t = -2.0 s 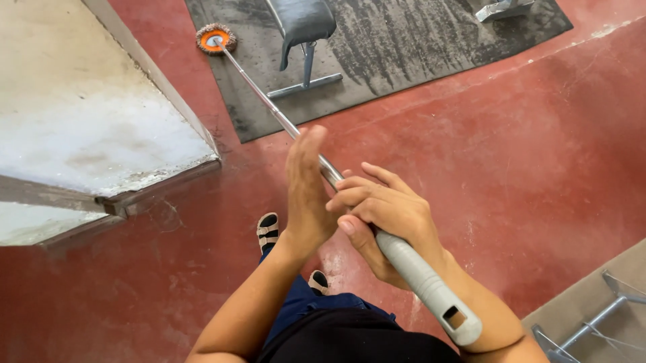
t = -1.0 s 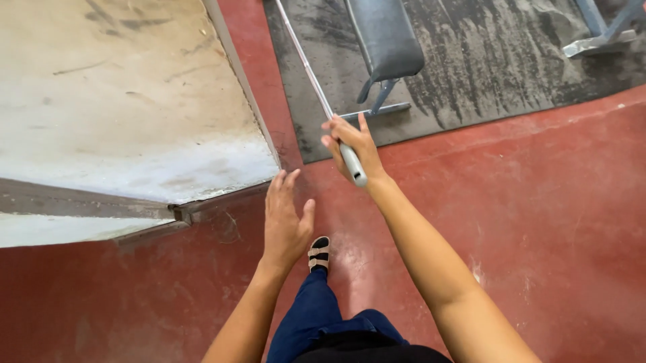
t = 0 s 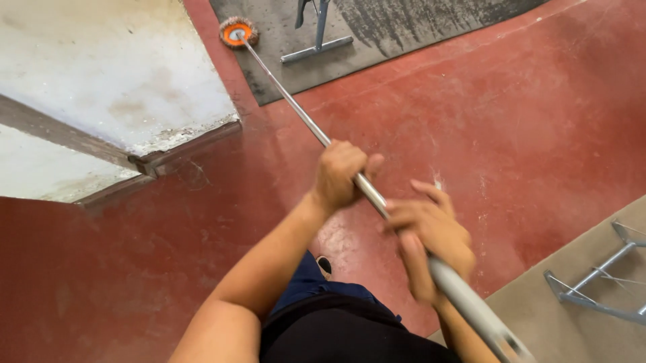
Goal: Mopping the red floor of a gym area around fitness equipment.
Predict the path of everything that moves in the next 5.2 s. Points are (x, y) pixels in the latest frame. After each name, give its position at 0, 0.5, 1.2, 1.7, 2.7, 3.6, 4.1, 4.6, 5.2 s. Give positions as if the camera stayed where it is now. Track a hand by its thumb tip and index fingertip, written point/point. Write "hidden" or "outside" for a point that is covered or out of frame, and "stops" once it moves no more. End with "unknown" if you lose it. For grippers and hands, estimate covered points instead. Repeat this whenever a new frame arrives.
mop with round orange head and metal pole: (309, 122) (300, 144) (312, 208) (317, 213) (318, 173) (316, 188) (323, 192) (367, 225) (347, 145)
left hand: (377, 155)/(361, 179) (384, 181)/(360, 198) (398, 244)/(373, 264) (385, 236)/(363, 256) (359, 195)/(343, 206) (358, 209)/(342, 216) (377, 222)/(359, 222) (437, 259)/(409, 262) (386, 178)/(378, 172)
right hand: (404, 233)/(394, 257) (403, 278)/(393, 300) outside outside (369, 282)/(371, 292) (363, 270)/(364, 284) (380, 272)/(374, 286) outside (386, 216)/(401, 183)

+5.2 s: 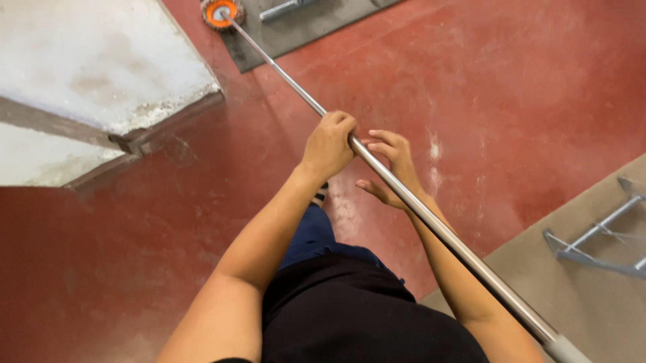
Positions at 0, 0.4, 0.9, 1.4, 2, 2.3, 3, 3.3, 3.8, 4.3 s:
mop with round orange head and metal pole: (317, 108) (338, 76) (390, 29) (450, 1) outside outside outside outside outside outside
left hand: (362, 142)/(353, 136) (340, 82)/(331, 75) (404, 69)/(402, 62) (431, 11)/(416, 18) outside outside outside outside outside outside
right hand: (354, 183)/(370, 147) (362, 110)/(361, 110) (452, 50)/(445, 54) (511, 9)/(526, 1) outside outside outside outside outside outside

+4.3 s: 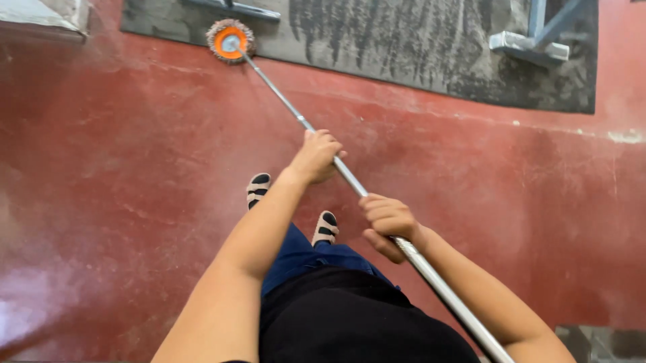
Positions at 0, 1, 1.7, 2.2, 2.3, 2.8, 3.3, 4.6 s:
mop with round orange head and metal pole: (348, 176) (363, 208) (238, 138) (396, 196) (439, 217) (503, 239) (361, 193) (508, 261)
left hand: (344, 155)/(336, 158) (353, 202)/(358, 193) (242, 122)/(229, 121) (389, 178)/(383, 175) (431, 198)/(427, 194) (492, 225)/(491, 218) (353, 179)/(350, 172) (499, 249)/(495, 240)
right hand: (364, 231)/(388, 241) (364, 231)/(357, 187) (243, 153)/(224, 126) (402, 209)/(388, 179) (448, 234)/(438, 204) (507, 256)/(512, 227) (369, 217)/(353, 183) (518, 284)/(515, 254)

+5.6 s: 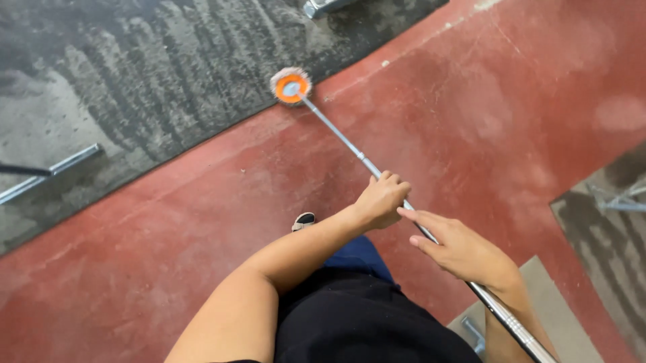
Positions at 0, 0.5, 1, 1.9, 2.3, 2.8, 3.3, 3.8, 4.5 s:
mop with round orange head and metal pole: (407, 206) (474, 115) (582, 42) outside outside outside outside outside outside
left hand: (396, 210)/(401, 199) (467, 118)/(462, 116) (564, 50)/(553, 55) outside outside outside outside outside outside
right hand: (419, 243)/(402, 214) (494, 120)/(491, 150) outside/(620, 57) outside outside outside outside outside outside

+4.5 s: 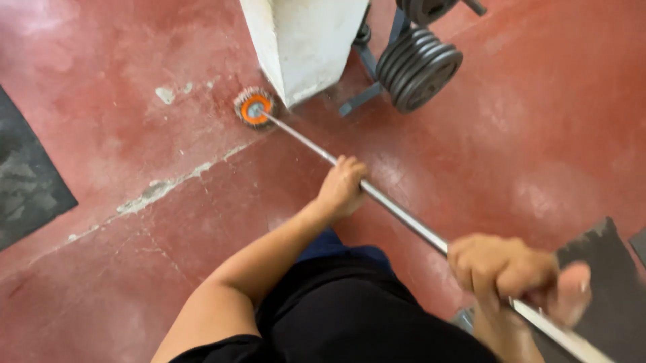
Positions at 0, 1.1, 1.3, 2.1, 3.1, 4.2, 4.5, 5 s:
mop with round orange head and metal pole: (376, 195) (303, 225) (317, 209) (449, 182) (548, 133) outside outside outside
left hand: (365, 186)/(362, 185) (285, 201)/(280, 211) (302, 188)/(300, 198) (412, 174)/(403, 181) (492, 136)/(487, 135) outside outside outside
right hand: (585, 273)/(520, 311) (401, 234)/(393, 269) (444, 209)/(424, 254) outside/(587, 210) outside outside outside outside

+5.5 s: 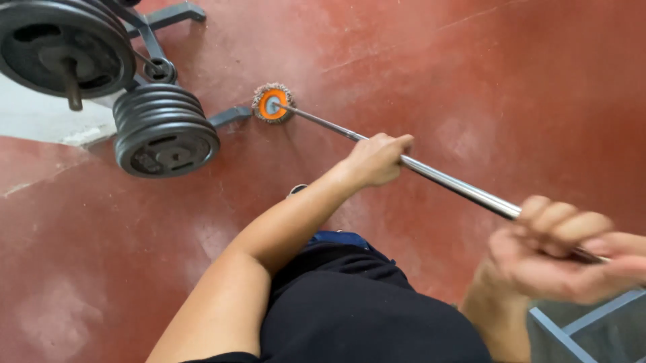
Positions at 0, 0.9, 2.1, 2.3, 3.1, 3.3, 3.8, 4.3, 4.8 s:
mop with round orange head and metal pole: (420, 168) (294, 117) (279, 53) (282, 22) (280, 8) (279, 45) (369, 110) (354, 137) (370, 155)
left hand: (394, 161)/(401, 154) (296, 133)/(305, 119) (328, 92)/(315, 96) (324, 67)/(316, 67) (287, 40)/(294, 23) (288, 58)/(290, 57) (366, 120)/(374, 113) (355, 133)/(348, 136) (379, 142)/(368, 122)
right hand: outside/(599, 249) (376, 132)/(381, 173) (303, 89)/(313, 114) (307, 40)/(319, 67) outside/(291, 16) (275, 34)/(283, 64) (349, 121)/(354, 139) (350, 176)/(367, 175) (372, 183)/(389, 191)

